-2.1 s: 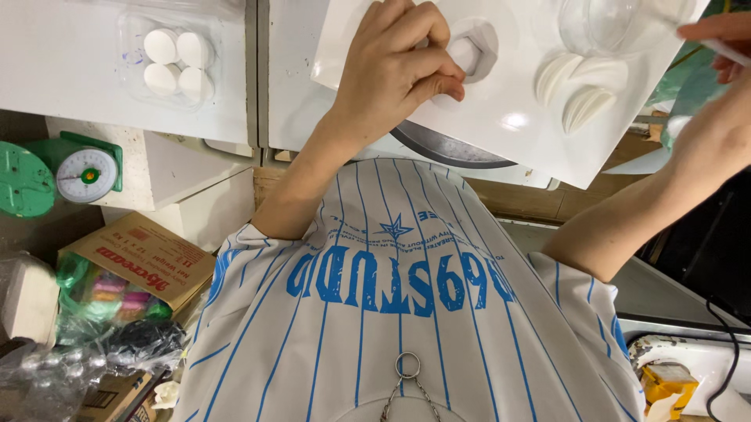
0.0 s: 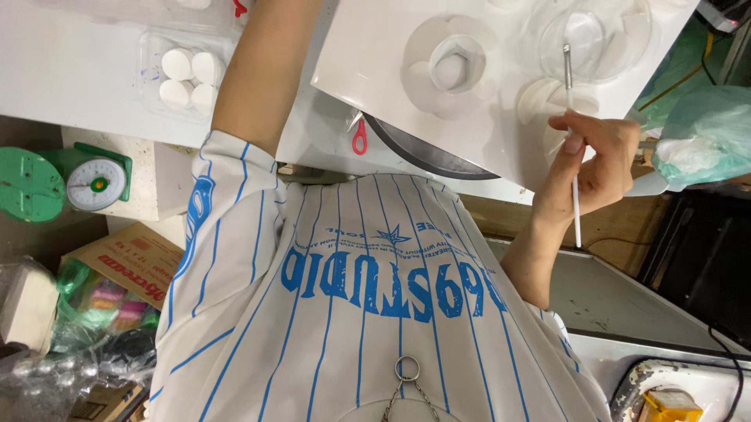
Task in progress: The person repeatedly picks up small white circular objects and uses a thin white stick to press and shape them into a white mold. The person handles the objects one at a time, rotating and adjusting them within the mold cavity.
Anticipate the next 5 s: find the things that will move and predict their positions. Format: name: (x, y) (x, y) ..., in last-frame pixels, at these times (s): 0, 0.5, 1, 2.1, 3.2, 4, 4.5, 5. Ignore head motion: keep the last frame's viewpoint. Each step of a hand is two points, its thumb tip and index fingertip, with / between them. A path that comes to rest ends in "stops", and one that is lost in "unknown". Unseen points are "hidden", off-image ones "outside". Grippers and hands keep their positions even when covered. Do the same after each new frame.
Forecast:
thin white brush: (573, 147) (566, 142) (575, 132) (525, 111) (523, 99) (524, 103) (527, 103) (635, 116)
white cup-shaped paper flower: (456, 64) (456, 64) (456, 64) (456, 64) (456, 64) (471, 61) (477, 70) (491, 74)
right hand: (573, 130)/(566, 119) (569, 126)/(559, 117) (585, 128)/(577, 107) (486, 83)/(492, 84) (486, 90)/(484, 89) (483, 90)/(493, 106) (488, 92)/(499, 107) (558, 104)/(576, 108)

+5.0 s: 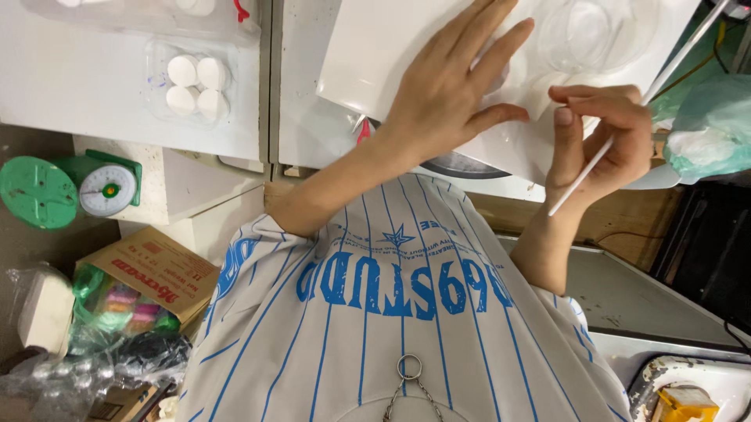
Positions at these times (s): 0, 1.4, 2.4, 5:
thin white brush: (640, 108) (663, 120) (485, 178) (699, 72)
white cup-shaped paper flower: (490, 68) hidden (470, 69) (470, 69)
left hand: (520, 109)/(521, 28) (427, 111)/(474, 37) (351, 365)/(382, 374) unknown
right hand: (560, 97)/(579, 101) (656, 157)/(651, 104) (477, 180)/(494, 171) (650, 60)/(638, 68)

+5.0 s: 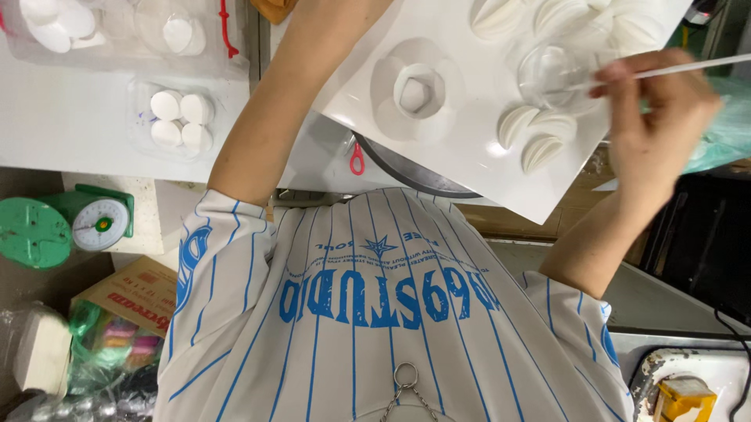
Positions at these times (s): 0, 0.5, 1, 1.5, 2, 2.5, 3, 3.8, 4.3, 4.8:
thin white brush: (657, 73) (554, 159) (529, 172) (523, 173) (558, 136) (511, 97) (506, 98) (496, 107) (667, 90) (663, 70)
white cup-shaped paper flower: (419, 91) (419, 91) (419, 91) (419, 91) (419, 91) (419, 91) (419, 91) (449, 86) (452, 88) (449, 83)
thin white round petal: hidden hidden hidden (410, 134) (435, 121) (453, 86) (448, 86) (449, 115) hidden hidden
right hand: (610, 63)/(600, 71) (530, 144)/(524, 135) (507, 150)/(502, 140) (499, 149)/(494, 142) (518, 145)/(522, 126) (463, 75)/(497, 94) (457, 79)/(491, 98) (453, 111)/(483, 132) (716, 93)/(665, 72) (682, 58)/(649, 68)

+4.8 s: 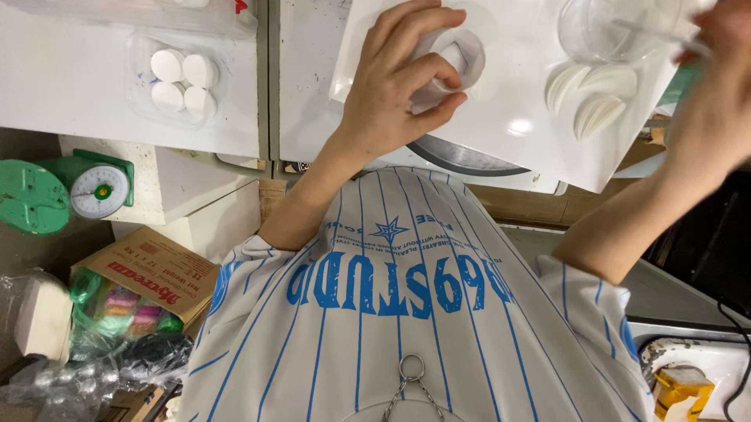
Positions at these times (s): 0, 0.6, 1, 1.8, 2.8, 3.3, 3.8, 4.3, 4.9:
thin white brush: (692, 46) (548, 147) (545, 155) (558, 132) (587, 148) (562, 132) (546, 77) (524, 76) (518, 76)
white cup-shaped paper flower: (454, 60) (449, 52) (447, 48) (451, 45) (444, 43) stops
thin white round petal: hidden hidden hidden hidden hidden hidden (471, 34) (460, 64) (458, 57)
left hand: (462, 95)/(443, 90) (451, 93)/(441, 83) (453, 91)/(439, 81) (448, 82)/(450, 69) unknown
right hand: (715, 32)/(677, 44) (526, 135)/(523, 115) (515, 132)/(511, 121) (536, 127)/(532, 104) (577, 121)/(569, 119) (552, 106)/(546, 103) (480, 73)/(523, 13) (477, 66)/(489, 28) (478, 60)/(488, 28)

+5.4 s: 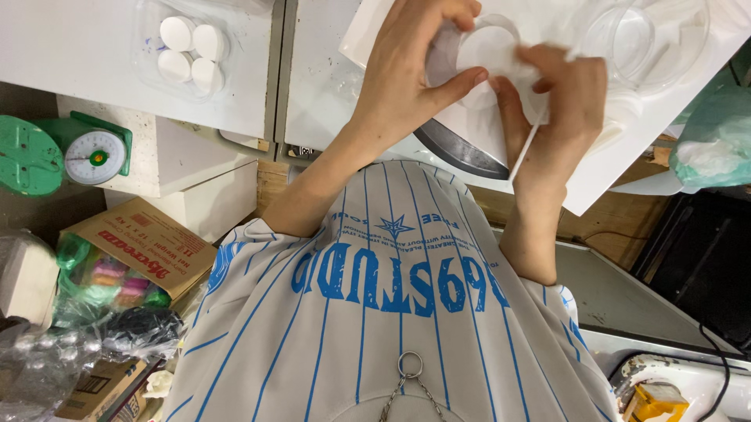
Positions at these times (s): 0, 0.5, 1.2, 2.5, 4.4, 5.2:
thin white brush: (549, 94) (534, 92) (533, 97) (581, 183) (626, 110) (547, 104)
white cup-shaped paper flower: (489, 42) (495, 52) (501, 72) (503, 65) (493, 61) (493, 61)
thin white round petal: (487, 56) (489, 82) (479, 100) hidden hidden hidden
thin white round petal: hidden hidden hidden hidden (492, 41) (495, 84)
left hand: (482, 75)/(460, 44) (478, 97)/(464, 87) (470, 97)/(448, 87) (480, 108)/(459, 86) (511, 37)/(498, 28) (488, 97)/(483, 58)
right hand: (497, 76)/(520, 58) (504, 88)/(508, 109) (499, 101)/(507, 113) (559, 157)/(540, 143) (579, 107)/(609, 67) (504, 85)/(523, 49)

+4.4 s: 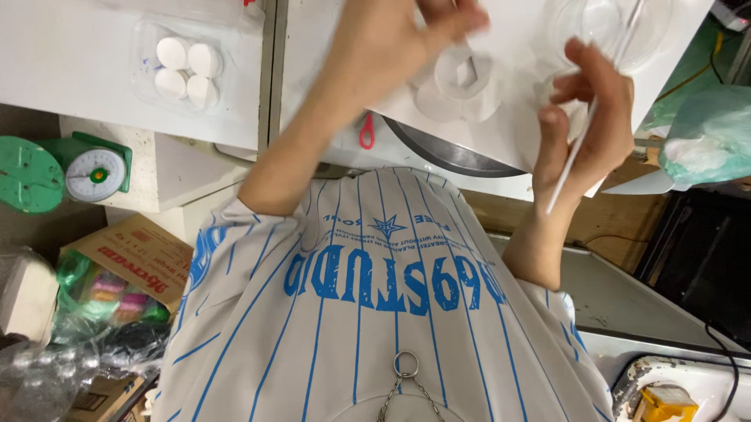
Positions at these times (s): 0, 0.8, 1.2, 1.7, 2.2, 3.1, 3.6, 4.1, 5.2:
thin white brush: (596, 105) (522, 103) (523, 97) (510, 108) (521, 113) (683, 38) (652, 190) (556, 174) (572, 165)
white cup-shaped paper flower: (462, 73) (462, 73) (462, 73) (468, 63) (472, 72) (480, 73) (475, 69) (471, 71) (470, 74)
thin white round petal: (467, 47) (473, 87) (470, 79) (470, 93) (470, 102) hidden hidden hidden hidden
left hand: (484, 42)/(472, 34) (467, 99)/(459, 63) (466, 96)/(455, 50) (463, 104)/(453, 91) (463, 119)/(446, 100) (477, 111)/(464, 101) (458, 109)/(451, 97) (459, 111)/(459, 84) unknown
right hand: (552, 105)/(577, 66) (482, 88)/(496, 53) (472, 87)/(491, 59) (492, 96)/(492, 110) (489, 104)/(506, 121) (655, 44)/(640, 49) (607, 122)/(594, 122) (540, 138)/(526, 139) (560, 138)/(549, 136)

